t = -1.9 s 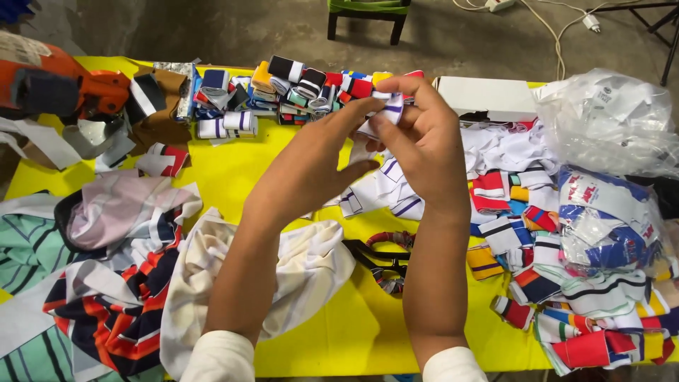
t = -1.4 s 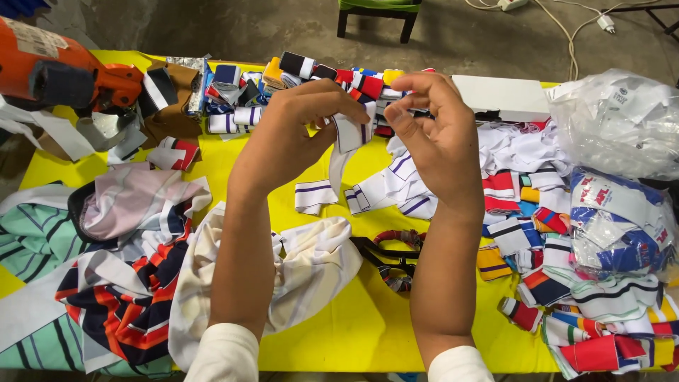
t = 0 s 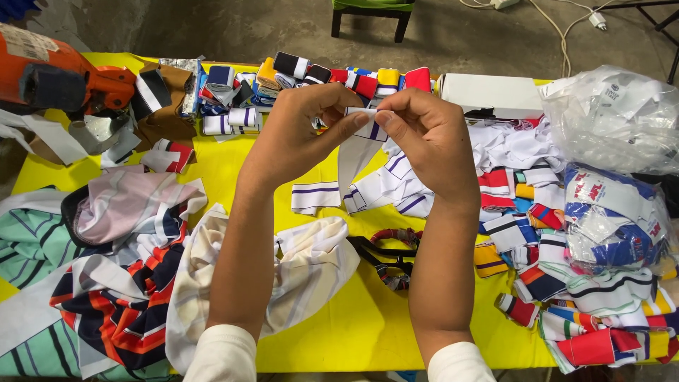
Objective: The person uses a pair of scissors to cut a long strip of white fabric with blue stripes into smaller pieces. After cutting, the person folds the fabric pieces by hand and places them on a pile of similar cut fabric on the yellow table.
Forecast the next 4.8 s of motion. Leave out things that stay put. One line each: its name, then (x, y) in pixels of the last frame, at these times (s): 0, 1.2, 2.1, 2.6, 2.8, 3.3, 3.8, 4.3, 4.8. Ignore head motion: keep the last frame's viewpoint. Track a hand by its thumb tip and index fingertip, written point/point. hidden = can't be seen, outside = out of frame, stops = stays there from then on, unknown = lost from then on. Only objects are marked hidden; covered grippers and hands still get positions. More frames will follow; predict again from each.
white fabric strip with blue stripes: (359, 143) (360, 139) (363, 130) (367, 139) (365, 140) (362, 133) (356, 128) (361, 124) (361, 122)
left hand: (363, 121)/(372, 108) (368, 112)/(375, 102) (367, 111)/(374, 93) (361, 123)/(380, 108) (350, 120)/(375, 108) (375, 110)/(371, 104) (366, 95)/(363, 89) (368, 100)/(365, 92) (365, 94)/(362, 86)
right hand: (379, 109)/(371, 111) (382, 102)/(371, 108) (380, 106)/(378, 96) (398, 116)/(385, 106) (412, 103)/(387, 103) (389, 101)/(395, 80) (373, 104)/(367, 100) (375, 98)/(367, 90) (378, 96)/(373, 83)

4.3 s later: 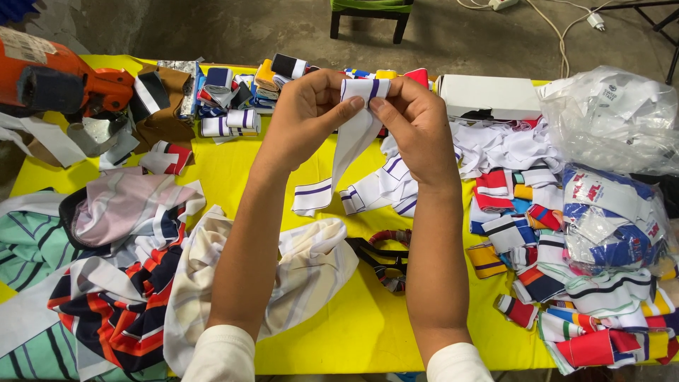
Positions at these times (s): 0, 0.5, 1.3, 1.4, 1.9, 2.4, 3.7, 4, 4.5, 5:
white fabric strip with blue stripes: (358, 125) (357, 124) (361, 135) (361, 132) (355, 127) (357, 118) (373, 136) (374, 142) (369, 145) (365, 138)
left hand: (364, 101)/(361, 93) (361, 95)/(358, 88) (340, 109)/(375, 108) (345, 105)/(373, 93) (363, 87)/(355, 87) (356, 80)/(344, 98) (371, 108)/(367, 96) (373, 112)/(376, 108) (351, 107)/(380, 111) (372, 99)/(367, 76)
right hand: (371, 100)/(363, 91) (375, 98)/(369, 85) (383, 105)/(382, 93) (379, 105)/(383, 93) (363, 99)/(361, 95) (366, 93)/(362, 93) (388, 105)/(389, 96) (400, 109)/(396, 100) (424, 107)/(394, 112) (381, 109)/(390, 92)

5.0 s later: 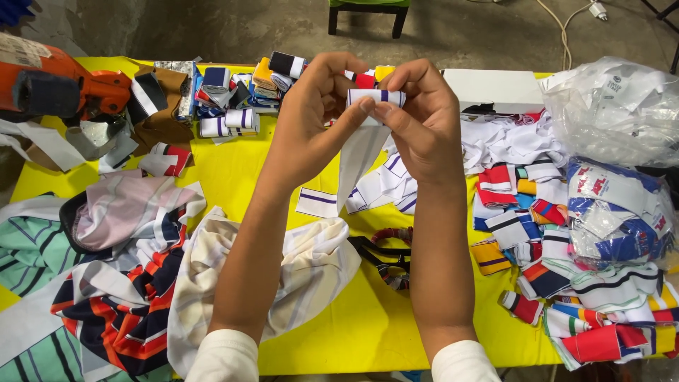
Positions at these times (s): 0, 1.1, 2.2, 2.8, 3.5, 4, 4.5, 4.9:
white fabric strip with blue stripes: (365, 138) (359, 128) (356, 133) (352, 130) (355, 133) (355, 125) (353, 121) (351, 120)
left hand: (372, 98)/(366, 75) (365, 103)/(365, 88) (354, 87)/(367, 95) (360, 84)/(361, 89) (361, 85)/(365, 83) (356, 78)/(358, 76) (356, 79)/(351, 87) (356, 79)/(352, 81)
right hand: (381, 107)/(390, 90) (373, 98)/(373, 82) (379, 103)/(379, 93) (370, 92)/(367, 89) (368, 88)/(357, 61) (365, 87)/(361, 91) (374, 80)/(367, 91) (365, 86)/(363, 83)

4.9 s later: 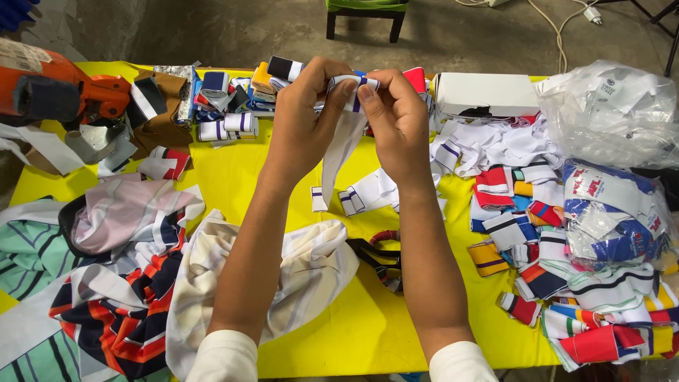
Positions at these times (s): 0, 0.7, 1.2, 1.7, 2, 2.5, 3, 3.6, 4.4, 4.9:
white fabric strip with blue stripes: (348, 123) (360, 122) (376, 123) (368, 129) (366, 131) (367, 116) (366, 125) (358, 93) (286, 95) (180, 103)
left hand: (353, 83)/(349, 85) (363, 89)/(359, 99) (363, 96)/(376, 86) (355, 98)/(369, 92) (342, 102)/(370, 101) (360, 85)/(357, 91) (364, 93)/(365, 85) (350, 84)/(350, 85) (251, 43)/(249, 43) (70, 64)/(70, 60)
right hand: (362, 89)/(360, 87) (370, 94)/(370, 84) (391, 97)/(395, 84) (405, 107)/(395, 93) (386, 107)/(389, 94) (391, 90)/(393, 70) (367, 90)/(357, 70) (364, 90)/(359, 88) (303, 143)/(297, 138) (311, 179)/(314, 183)

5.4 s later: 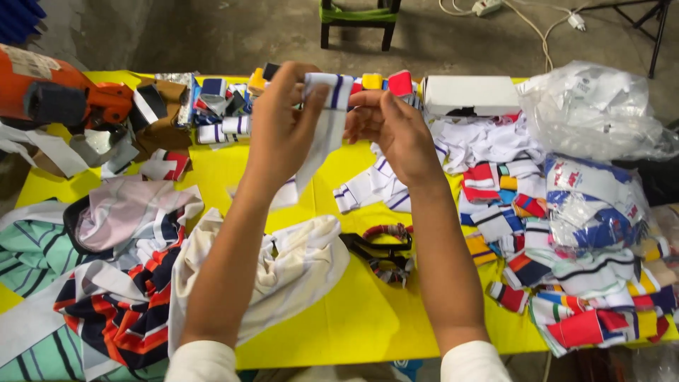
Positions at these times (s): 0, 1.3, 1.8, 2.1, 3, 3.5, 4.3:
white fabric strip with blue stripes: (327, 125) (332, 168) (334, 169) (335, 173) (339, 172) (338, 171) (336, 178)
left hand: (325, 86)/(318, 87) (332, 157)/(333, 149) (330, 159)/(333, 148) (325, 156)/(332, 152) (336, 159)/(340, 151) (332, 154)/(331, 146) (330, 158)/(335, 148)
right hand: (386, 95)/(349, 103) (337, 157)/(335, 151) (340, 158)/(337, 149) (349, 155)/(341, 151) (342, 158)/(338, 143) (343, 152)/(340, 148) (345, 154)/(343, 146)

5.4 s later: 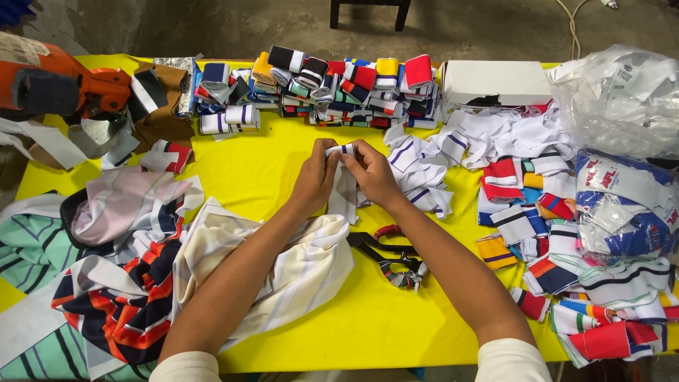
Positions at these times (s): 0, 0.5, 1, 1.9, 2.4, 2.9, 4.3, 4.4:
right hand: (344, 158)/(340, 155) (349, 154)/(344, 152) (345, 157)/(341, 154) (344, 159)/(340, 153) (345, 160)/(341, 154) (347, 157)/(343, 151) (364, 144)/(353, 143) (352, 151)/(349, 147)

